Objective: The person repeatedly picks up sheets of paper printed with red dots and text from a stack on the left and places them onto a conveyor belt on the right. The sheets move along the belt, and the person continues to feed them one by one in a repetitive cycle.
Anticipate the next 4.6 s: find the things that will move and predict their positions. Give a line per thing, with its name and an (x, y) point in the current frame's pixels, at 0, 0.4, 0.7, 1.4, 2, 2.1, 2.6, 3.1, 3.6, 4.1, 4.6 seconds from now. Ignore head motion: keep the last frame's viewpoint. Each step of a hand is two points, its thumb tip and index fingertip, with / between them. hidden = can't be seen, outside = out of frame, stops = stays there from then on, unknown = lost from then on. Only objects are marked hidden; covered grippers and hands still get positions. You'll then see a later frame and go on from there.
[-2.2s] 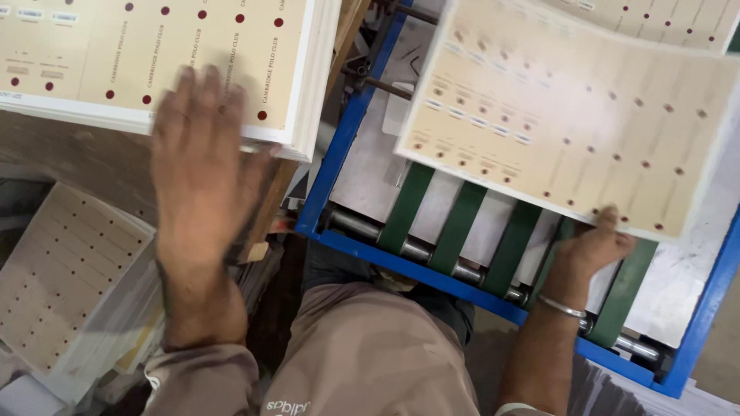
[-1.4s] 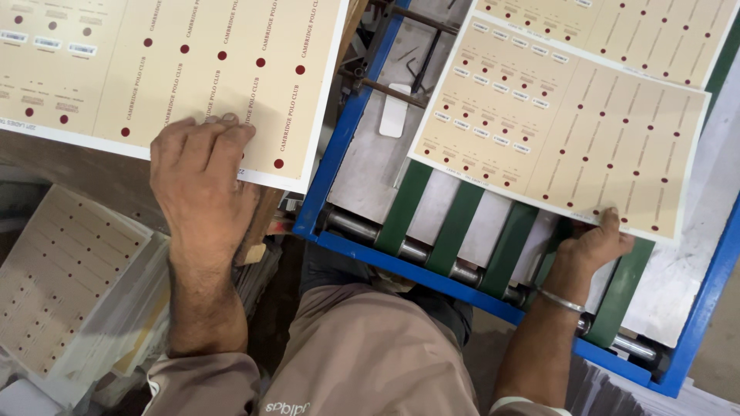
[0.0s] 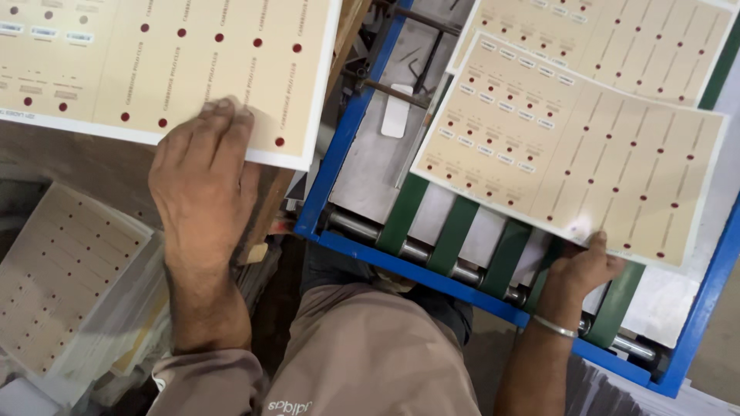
cream sheet printed with red dots: (567, 153) (548, 155) (555, 138) (607, 47) (607, 47) (607, 47) (607, 47) (607, 47) (607, 47) (607, 47) hidden
cream sheet printed with red dots: (156, 60) (159, 66) (160, 65) (339, 106) (567, 168) (556, 185) (547, 169) (610, 38) stops
cream sheet printed with red dots: hidden hidden hidden (68, 51) (165, 59) (173, 62) (173, 66) (162, 59) (333, 109) (559, 158) (542, 175)
cream sheet printed with red dots: hidden hidden hidden hidden hidden hidden hidden hidden (56, 49) (151, 53) (167, 58)
left hand: (251, 154)/(243, 118) (243, 157)/(245, 130) (251, 156)/(249, 127) (420, 264)/(421, 215) (252, 146)/(251, 116) (243, 148)/(254, 121) (246, 149)/(253, 125) (226, 138)/(224, 106) (399, 244)/(399, 194) (265, 139)/(246, 95) (240, 139)/(246, 115)
right hand: (600, 233)/(609, 239) (584, 241)/(588, 235) (578, 230)/(573, 222) (447, 219)/(449, 196) (602, 254)/(609, 258) (594, 266)/(602, 277) (592, 251)/(596, 248) (547, 242)/(542, 232) (468, 220)/(473, 194) (613, 246)/(624, 250) (595, 269)/(605, 268)

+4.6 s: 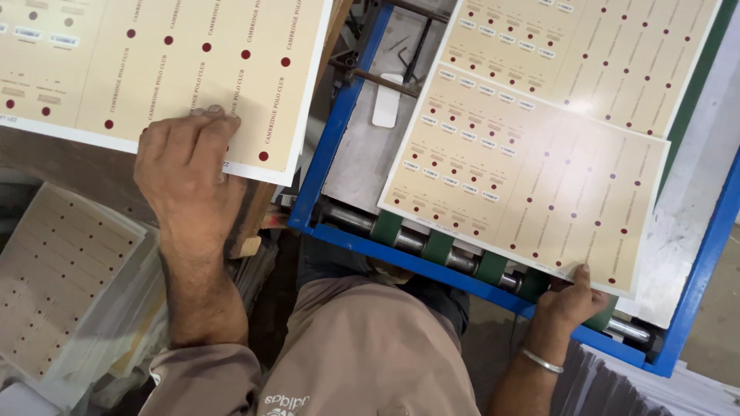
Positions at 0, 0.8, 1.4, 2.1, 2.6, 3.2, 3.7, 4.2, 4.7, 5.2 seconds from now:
cream sheet printed with red dots: (526, 179) (581, 41) (581, 41) (581, 41) (581, 41) (581, 41) (581, 41) (581, 41) hidden hidden
cream sheet printed with red dots: (145, 67) (142, 67) (323, 111) (541, 171) (534, 161) (603, 13) stops
cream sheet printed with red dots: hidden hidden (37, 45) (136, 61) (145, 63) (107, 68) (387, 113) (568, 164) (535, 176) (536, 141)
cream sheet printed with red dots: hidden hidden hidden hidden hidden hidden (53, 53) (143, 39) (154, 42) (143, 59)
left hand: (224, 147)/(229, 123) (243, 156)/(215, 110) (415, 251)/(426, 209) (225, 149)/(223, 115) (229, 156)/(233, 123) (170, 128)/(178, 90) (371, 240)/(362, 195) (243, 134)/(237, 97) (246, 133)/(235, 103) (247, 135)/(233, 110)
right hand: (585, 266)/(595, 265) (569, 249)/(567, 242) (444, 223)/(443, 188) (591, 260)/(595, 259) (589, 246)/(596, 248) (520, 230)/(515, 215) (507, 197)/(514, 189) (603, 251)/(609, 264) (574, 260)/(581, 257) (575, 226)/(571, 215)

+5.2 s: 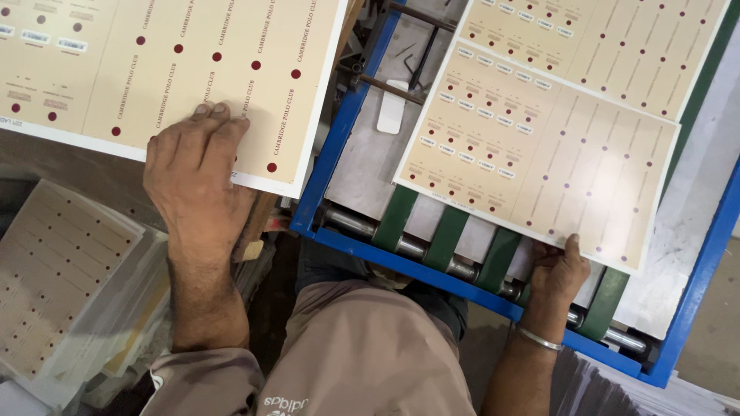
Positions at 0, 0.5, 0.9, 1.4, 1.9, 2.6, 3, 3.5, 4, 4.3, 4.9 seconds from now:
cream sheet printed with red dots: (538, 154) (600, 58) (600, 58) (600, 58) (600, 58) (600, 58) (600, 58) (600, 58) hidden hidden hidden
cream sheet printed with red dots: (153, 75) (139, 59) (327, 124) (561, 160) (548, 202) (701, 126) (701, 126) (701, 126) (701, 126) (701, 126) hidden
cream sheet printed with red dots: hidden hidden (37, 56) (149, 50) (141, 60) (62, 56) (41, 25) (465, 122) (558, 210) (548, 189) outside
cream sheet printed with red dots: hidden hidden hidden hidden hidden hidden (203, 145) (203, 145) (35, 45) (43, 48) (36, 62)
left hand: (253, 148)/(240, 124) (215, 144)/(221, 116) (422, 263)/(418, 211) (247, 146)/(238, 106) (242, 148)/(238, 116) (226, 176)/(211, 142) (99, 157)/(80, 116) (355, 265)/(343, 212) (243, 163)/(236, 134) (234, 168)/(239, 142) (220, 184)/(229, 150)
right hand: (576, 238)/(572, 227) (520, 232)/(510, 217) (477, 216)/(480, 198) (621, 249)/(630, 255) (607, 274)/(614, 267) (583, 292)/(579, 282) (523, 304)/(521, 280) (540, 223)/(556, 211) (592, 290)/(605, 286) (586, 270)/(594, 267) (569, 274)/(557, 261)

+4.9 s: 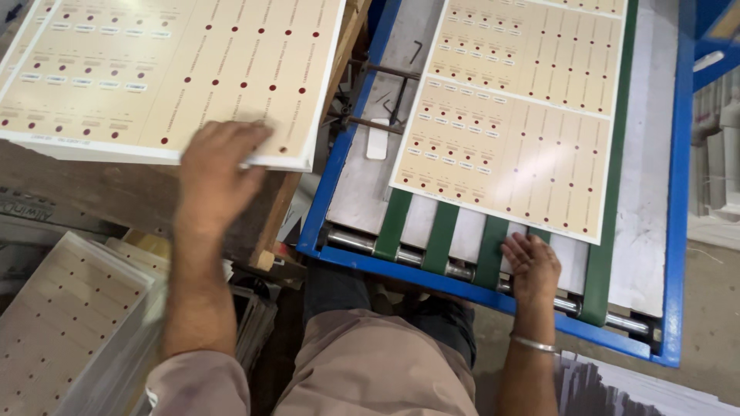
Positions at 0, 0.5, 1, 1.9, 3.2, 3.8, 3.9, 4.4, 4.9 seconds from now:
cream sheet printed with red dots: (168, 69) (328, 118) (510, 181) (499, 162) (518, 105) (520, 75) (529, 18) stops
cream sheet printed with red dots: hidden (143, 65) (143, 65) (143, 65) (173, 45) (196, 25) (206, 28) (496, 52) (514, 87)
cream sheet printed with red dots: hidden hidden hidden hidden hidden hidden (300, 107) (300, 107) (190, 40)
left hand: (259, 164)/(269, 132) (420, 265)/(428, 249) (374, 307)/(365, 294) (384, 313)/(384, 309) (241, 127)/(236, 110) (246, 115)/(242, 98) (251, 106)/(248, 88) (345, 161)/(339, 122) (257, 135)/(258, 102)
right hand: (539, 236)/(529, 230) (460, 212)/(453, 198) (583, 260)/(607, 263) (591, 225)/(589, 219) (471, 178)/(493, 156) (480, 135)/(500, 118) (461, 140)/(468, 127) (540, 163)/(551, 161) (570, 177)/(578, 177)

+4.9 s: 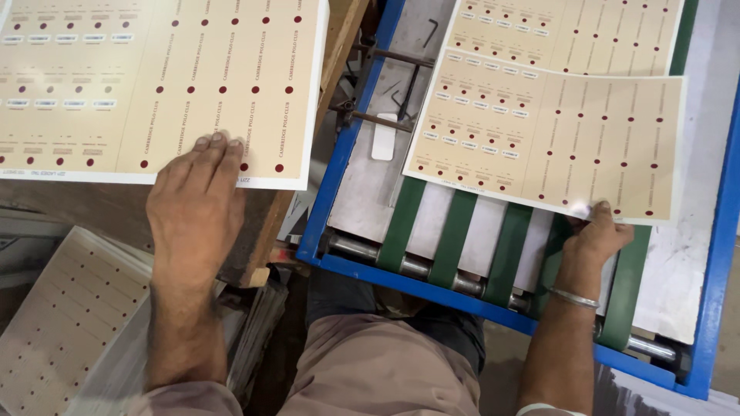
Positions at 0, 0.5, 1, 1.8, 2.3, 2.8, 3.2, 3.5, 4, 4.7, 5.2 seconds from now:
cream sheet printed with red dots: (543, 139) (527, 38) (527, 38) (527, 38) (527, 38) (527, 38) (527, 38) (527, 38) hidden hidden hidden
cream sheet printed with red dots: (145, 83) (142, 95) (289, 118) (527, 157) (529, 137) (492, 42) stops
cream sheet printed with red dots: hidden hidden (28, 99) (129, 99) (138, 108) (220, 110) (473, 111) (534, 150) (517, 168) (520, 131) (476, 57)
cream sheet printed with red dots: hidden hidden hidden hidden hidden (1, 108) (1, 108) (129, 91) (137, 95) (124, 97) (225, 130)
left hand: (236, 181)/(234, 146) (239, 197)/(237, 162) (393, 225)/(405, 189) (230, 174)/(229, 143) (228, 191)/(230, 151) (331, 213)/(334, 166) (286, 188)/(272, 148) (236, 154)/(237, 132) (249, 164)/(235, 129) (237, 169)/(232, 135) (354, 205)/(356, 175)
right hand: (603, 201)/(612, 200) (571, 197)/(563, 194) (428, 213)/(422, 183) (598, 234)/(606, 225) (596, 216)/(590, 210) (431, 235)/(422, 195) (550, 197)/(567, 185) (597, 226)/(612, 230) (590, 243)/(601, 234) (584, 205)/(574, 197) (442, 230)/(427, 204)

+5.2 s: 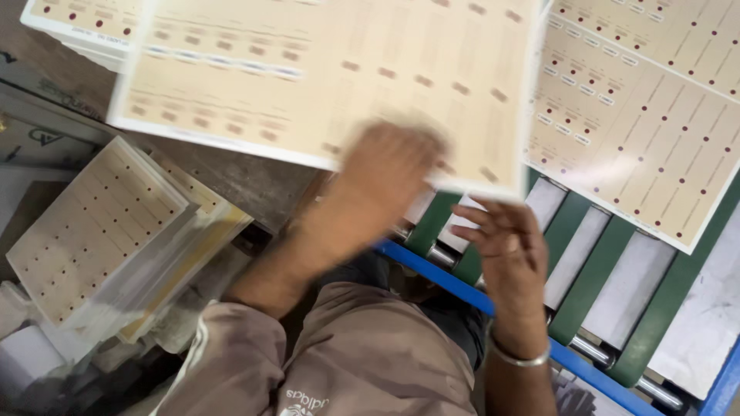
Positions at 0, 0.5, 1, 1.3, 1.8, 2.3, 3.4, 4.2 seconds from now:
cream sheet printed with red dots: (324, 75) (598, 141) (602, 188) (602, 171) (688, 61) stops
cream sheet printed with red dots: (81, 21) (81, 21) (244, 34) (240, 33) (231, 22) (442, 109) (580, 183) (648, 156)
cream sheet printed with red dots: hidden hidden hidden hidden (344, 87) (344, 87) (239, 40) (364, 96)
left hand: (425, 184)/(438, 153) (334, 124)/(309, 61) (297, 113)/(308, 88) (300, 114)/(307, 89) (278, 95)/(290, 71) (418, 220)/(418, 174) (286, 119)/(306, 94) (449, 225)/(465, 196)
right hand: (512, 231)/(500, 200) (657, 252)/(675, 249) (648, 294)/(659, 297) (647, 267)/(648, 258) (556, 242)/(547, 230) (555, 213)/(568, 198) (640, 280)/(640, 275) (493, 239)/(491, 198)

